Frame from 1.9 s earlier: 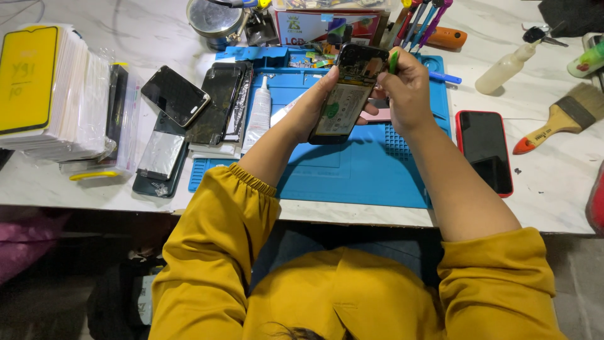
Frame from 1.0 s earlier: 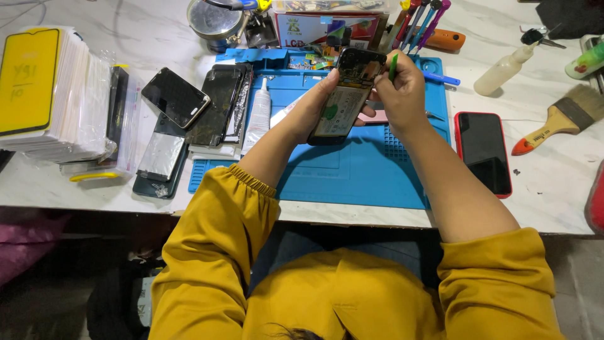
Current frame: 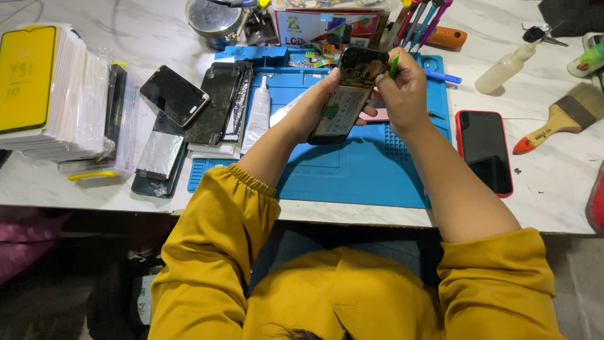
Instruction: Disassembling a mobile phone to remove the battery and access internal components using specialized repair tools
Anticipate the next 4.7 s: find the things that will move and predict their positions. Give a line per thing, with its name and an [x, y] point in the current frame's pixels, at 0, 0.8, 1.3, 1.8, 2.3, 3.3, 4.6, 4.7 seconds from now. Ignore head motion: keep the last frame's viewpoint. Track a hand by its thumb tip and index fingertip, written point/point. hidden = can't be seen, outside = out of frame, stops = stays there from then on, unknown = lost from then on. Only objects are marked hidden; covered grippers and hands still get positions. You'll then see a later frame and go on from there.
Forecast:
opened black phone chassis: [348, 95] [334, 109] [329, 96] [302, 75] [275, 64] [293, 67] [323, 92] [326, 95]
white phone battery: [341, 111] [333, 113] [325, 108] [305, 90] [278, 69] [300, 76] [327, 107] [330, 106]
green plastic spudger: [394, 67] [389, 66] [385, 65] [379, 66] [396, 71] hidden [356, 135] [356, 135]
flat metal pry blade with red label: [286, 110] [286, 110] [286, 110] [286, 110] [286, 110] [286, 110] [389, 73] [392, 67]
green battery pull tab: [331, 111] [330, 109] [320, 109] [298, 93] [275, 73] [291, 81] [321, 111] [322, 111]
left hand: [338, 73]/[378, 81] [335, 89]/[370, 94] [320, 70]/[357, 87] [277, 54]/[326, 45] [239, 56]/[281, 31] [254, 51]/[301, 29] [301, 52]/[344, 55] [300, 55]/[345, 61]

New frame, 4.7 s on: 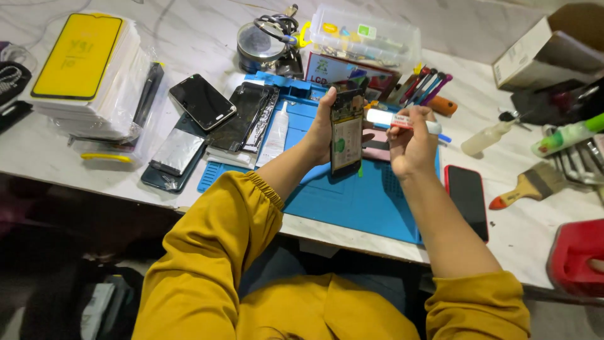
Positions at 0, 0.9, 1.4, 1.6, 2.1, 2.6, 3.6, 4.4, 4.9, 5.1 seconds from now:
opened black phone chassis: [346, 132] [358, 145] [361, 147] [357, 147] [358, 147] [357, 148] [358, 147] [345, 140] stops
white phone battery: [347, 143] [355, 157] [357, 157] [354, 158] [355, 158] [354, 159] [355, 159] [345, 150] stops
flat metal pry blade with red label: [403, 122] [425, 122] [424, 121] [423, 133] [423, 139] [411, 141] [421, 142] [409, 125] [404, 128] [401, 129]
green battery pull tab: [340, 145] [345, 156] [347, 157] [344, 158] [344, 158] [344, 159] [345, 158] [336, 153] stops
left hand: [332, 95]/[366, 109] [349, 107]/[385, 123] [352, 109]/[387, 122] [348, 109]/[380, 118] [349, 108]/[381, 118] [349, 111]/[378, 120] [350, 108]/[379, 117] [331, 94]/[357, 97] [328, 95]/[352, 97] [327, 95]/[351, 98]
right hand: [415, 109]/[416, 116] [414, 121]/[424, 119] [417, 123]/[420, 116] [414, 137]/[404, 135] [414, 143]/[403, 136] [401, 144]/[395, 138] [422, 148]/[406, 138] [411, 115]/[413, 119] [402, 119]/[402, 122] [399, 119]/[397, 124]

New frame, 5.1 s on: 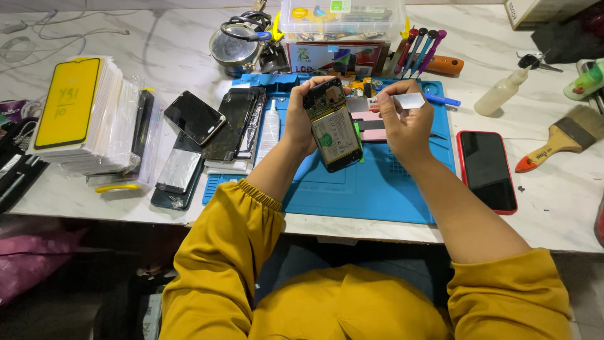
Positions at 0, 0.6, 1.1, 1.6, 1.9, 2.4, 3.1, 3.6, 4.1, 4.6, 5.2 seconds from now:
flat metal pry blade with red label: [383, 103] [375, 105] [374, 107] [391, 95] [368, 95] [365, 107] [375, 86] [379, 84] [375, 102] stops
right hand: [383, 92]/[383, 97] [370, 97]/[371, 102] [363, 103]/[366, 105] [393, 82]/[383, 93] [363, 105]/[372, 108] [364, 115]/[370, 99] [375, 97]/[381, 98] [382, 90]/[384, 81] [386, 93]/[369, 94] [383, 106]/[364, 97] [380, 107]/[364, 98]

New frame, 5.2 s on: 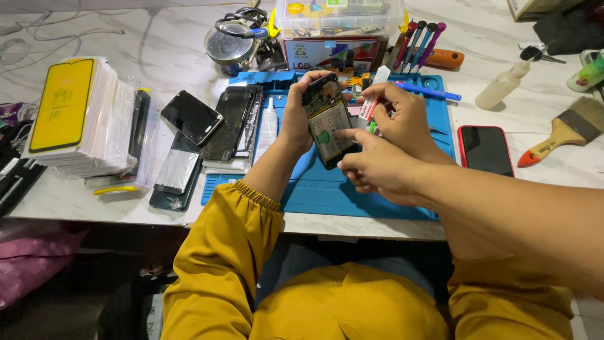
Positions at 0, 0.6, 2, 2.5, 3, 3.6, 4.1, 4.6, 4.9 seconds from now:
opened black phone chassis: [329, 121] [329, 119] [331, 120] [339, 115] [339, 121] [342, 116] [334, 128] [336, 136] [334, 133]
white phone battery: [331, 131] [331, 130] [332, 128] [342, 128] [341, 130] [344, 118] [340, 133] [342, 143] [386, 147]
flat metal pry blade with red label: [372, 100] [368, 103] [432, 123] stops
left hand: [304, 78]/[328, 74] [305, 78]/[328, 73] [321, 86]/[329, 68] [344, 95]/[346, 71] [348, 96]/[365, 94] [358, 123]/[349, 69] [344, 153]/[352, 115] [345, 155]/[357, 121] [338, 135]/[359, 122]
right hand: [378, 104]/[361, 95] [370, 136]/[353, 131] [324, 148]/[348, 134] [334, 134]/[347, 147] [335, 132]/[356, 151] [339, 140]/[343, 147] [333, 147]/[342, 170] [334, 153]/[351, 179] [369, 131]/[372, 155]

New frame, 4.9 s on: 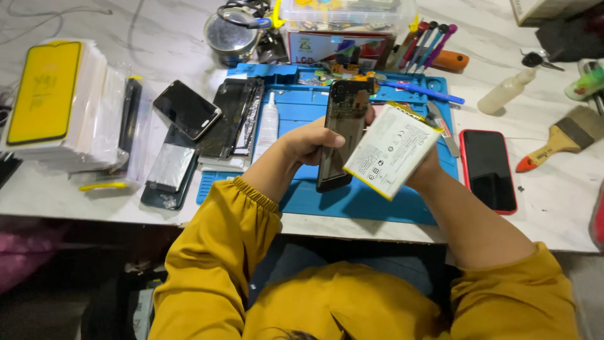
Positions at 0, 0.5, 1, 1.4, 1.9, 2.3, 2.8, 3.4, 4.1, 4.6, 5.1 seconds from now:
opened black phone chassis: [342, 134] [309, 93] [322, 103] [326, 106] [327, 106] [326, 107] [332, 100] [347, 93] [341, 93] [338, 102] [337, 105]
white phone battery: [392, 149] [426, 273] [439, 267] stops
green battery pull tab: hidden [380, 96] [375, 103] [395, 88] [418, 88] [486, 120] stops
left hand: [347, 137]/[367, 123] [315, 79]/[324, 73] [315, 73]/[348, 73] [321, 76]/[354, 78] [319, 76]/[353, 75] [320, 75]/[353, 74] [315, 80]/[350, 70] [342, 92]/[331, 75] [350, 92]/[325, 75] [350, 95]/[321, 66] [353, 96]/[313, 49]
right hand: [378, 133]/[379, 158] [373, 99]/[372, 116] [376, 113]/[364, 112] [404, 83]/[383, 100] [395, 97]/[412, 107] [411, 78]/[396, 104] [350, 120]/[347, 116] [375, 94]/[372, 104] [344, 122]/[356, 114] [378, 110]/[371, 106] [375, 133]/[364, 131]

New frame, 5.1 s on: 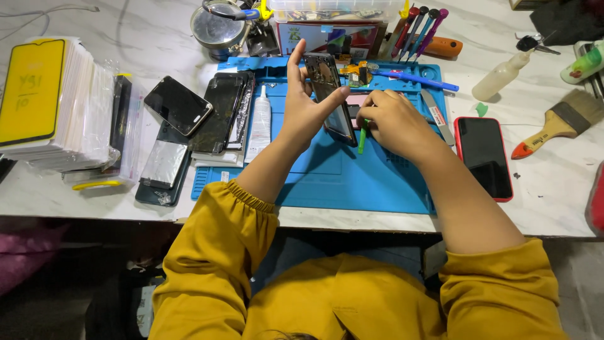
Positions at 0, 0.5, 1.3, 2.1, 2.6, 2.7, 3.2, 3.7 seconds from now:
opened black phone chassis: [330, 98] [325, 100] [325, 98] [346, 126] [349, 147] stops
green plastic spudger: [363, 136] [384, 143] stops
gray precision screwdriver: hidden hidden [394, 110] [402, 74] [405, 76] [403, 72] [375, 88] [373, 92]
left hand: [346, 89]/[304, 42] [341, 84]/[300, 43] [338, 81]/[297, 44] [346, 102]/[339, 75] [348, 113]/[338, 106] [350, 116]/[340, 107] [354, 123]/[354, 106] [353, 119]/[351, 114]
right hand: [371, 126]/[359, 124] [390, 106]/[377, 108] [398, 116]/[401, 111] [406, 78]/[406, 76] [404, 79]/[413, 50] [402, 77]/[417, 44] [373, 90]/[390, 59] [368, 97]/[388, 73]

